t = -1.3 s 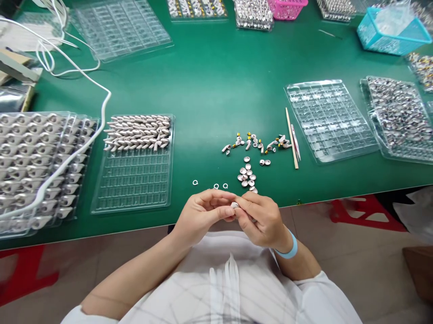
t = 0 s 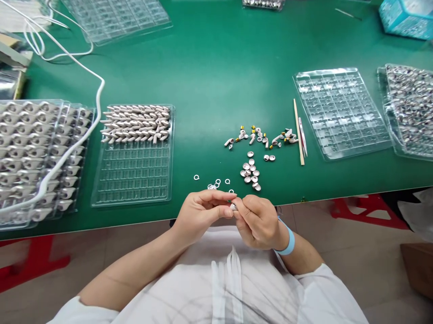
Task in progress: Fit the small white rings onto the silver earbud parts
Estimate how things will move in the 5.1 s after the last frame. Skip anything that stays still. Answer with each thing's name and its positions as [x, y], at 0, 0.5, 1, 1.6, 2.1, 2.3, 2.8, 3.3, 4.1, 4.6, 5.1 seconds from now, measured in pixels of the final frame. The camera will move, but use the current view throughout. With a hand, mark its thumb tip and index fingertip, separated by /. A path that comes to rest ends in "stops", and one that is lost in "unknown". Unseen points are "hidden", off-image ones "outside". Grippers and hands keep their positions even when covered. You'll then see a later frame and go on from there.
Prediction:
left hand: [236, 211]/[233, 198] [238, 210]/[236, 196] [239, 216]/[240, 198] [240, 222]/[240, 203] [238, 216]/[238, 198] [238, 212]/[236, 194] [237, 211]/[235, 194] [239, 210]/[236, 192] [241, 215]/[238, 198] [240, 213]/[236, 199] [238, 211]/[236, 193]
right hand: [240, 217]/[231, 199] [242, 212]/[231, 199] [244, 211]/[234, 206] [241, 220]/[232, 206] [239, 217]/[231, 201] [240, 214]/[230, 198] [240, 214]/[230, 200] [242, 213]/[230, 198] [242, 216]/[233, 201] [239, 217]/[231, 199] [239, 208]/[229, 199]

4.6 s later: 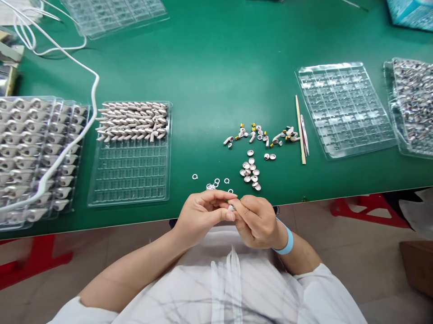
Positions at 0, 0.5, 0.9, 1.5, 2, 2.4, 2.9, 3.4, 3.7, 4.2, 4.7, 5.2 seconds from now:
silver earbud part: [231, 208] [233, 203] [236, 205] [237, 209] [236, 210] [234, 207] [233, 202] [238, 202] [238, 202] [236, 197] stops
left hand: [239, 215]/[235, 200] [237, 212]/[235, 194] [240, 216]/[239, 195] [239, 217]/[241, 198] [238, 219]/[241, 201] [236, 213]/[239, 198] [236, 209]/[236, 191] [237, 209]/[235, 205] [233, 203]/[237, 204] [238, 206]/[232, 198] stops
right hand: [239, 217]/[230, 200] [238, 209]/[227, 200] [242, 212]/[231, 201] [243, 218]/[235, 203] [244, 219]/[235, 203] [241, 215]/[231, 202] [238, 208]/[229, 194] [243, 207]/[233, 193] [244, 206]/[234, 193] [242, 201]/[234, 189] stops

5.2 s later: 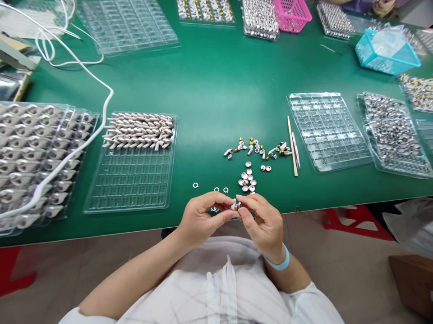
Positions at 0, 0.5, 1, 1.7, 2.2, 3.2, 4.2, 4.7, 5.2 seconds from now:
left hand: [236, 212]/[234, 208] [233, 208]/[236, 201] [230, 205]/[233, 201] [233, 201]/[234, 195] [234, 200]/[235, 196] [237, 199]/[236, 197] [235, 200]/[242, 197] stops
right hand: [243, 210]/[237, 197] [241, 208]/[235, 197] [239, 208]/[233, 199] [239, 206]/[233, 200] [240, 210]/[235, 198] [240, 210]/[236, 199] [245, 200]/[240, 195] stops

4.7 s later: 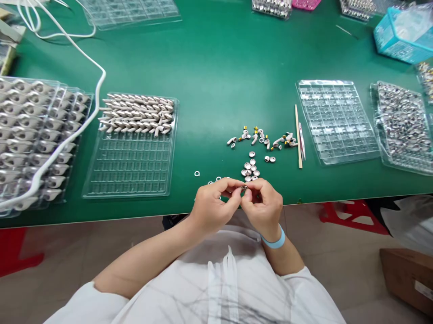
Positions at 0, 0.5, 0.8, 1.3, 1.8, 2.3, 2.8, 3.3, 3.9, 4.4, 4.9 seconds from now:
silver earbud part: [243, 190] [242, 188] [242, 184] [243, 185] [243, 192] [242, 200] [242, 200] [242, 201] stops
left hand: [238, 191]/[245, 188] [237, 188]/[243, 186] [237, 186]/[242, 183] [238, 190]/[245, 181] [244, 197]/[242, 192] [238, 204]/[244, 203] [233, 203]/[243, 201] [233, 204]/[240, 203] stops
right hand: [249, 192]/[245, 188] [248, 192]/[244, 187] [248, 194]/[243, 184] [249, 195]/[244, 185] [249, 200]/[244, 190] [248, 204]/[244, 197] [244, 204]/[239, 196] [245, 205]/[242, 195] [244, 205]/[242, 196] stops

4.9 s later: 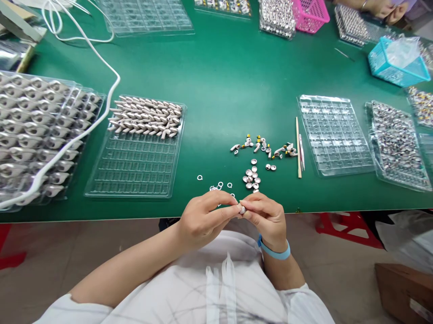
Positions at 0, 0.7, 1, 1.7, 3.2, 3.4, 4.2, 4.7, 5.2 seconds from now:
silver earbud part: [242, 210] [242, 211] [242, 211] [242, 211] [239, 200] [240, 201] [239, 201] [241, 200] [242, 204]
left hand: [233, 210]/[243, 212] [235, 212]/[243, 213] [234, 211]/[242, 212] [234, 211]/[242, 213] [230, 204]/[246, 200] [230, 204]/[246, 201] [234, 203]/[241, 201] [233, 205]/[246, 201] [236, 207]/[247, 203]
right hand: [244, 214]/[245, 204] [244, 215]/[244, 206] [244, 216]/[245, 207] [243, 215]/[244, 205] [244, 211]/[241, 196] [246, 210]/[241, 194] [240, 210]/[236, 201] stops

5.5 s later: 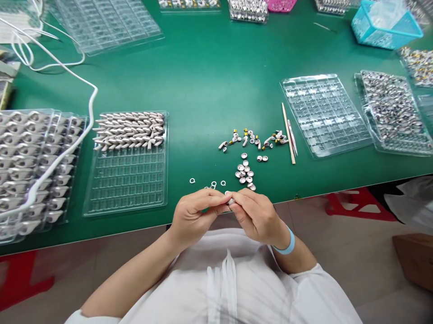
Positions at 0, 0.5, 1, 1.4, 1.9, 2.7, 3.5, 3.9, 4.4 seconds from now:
silver earbud part: [231, 202] [233, 205] [232, 207] [232, 210] [232, 212] [232, 213] [121, 150] [147, 149] hidden
left hand: [227, 205]/[234, 199] [232, 210]/[236, 201] [229, 212]/[233, 198] [231, 216]/[235, 204] [232, 217]/[234, 202] [230, 213]/[239, 203] [121, 155]/[126, 150] [150, 152]/[148, 155] [106, 150]/[108, 151]
right hand: [236, 209]/[226, 198] [240, 213]/[230, 202] [237, 214]/[228, 205] [237, 216]/[229, 213] [238, 220]/[229, 212] [239, 221]/[229, 210] [255, 195]/[246, 180] [264, 190]/[263, 177] [264, 189]/[264, 177]

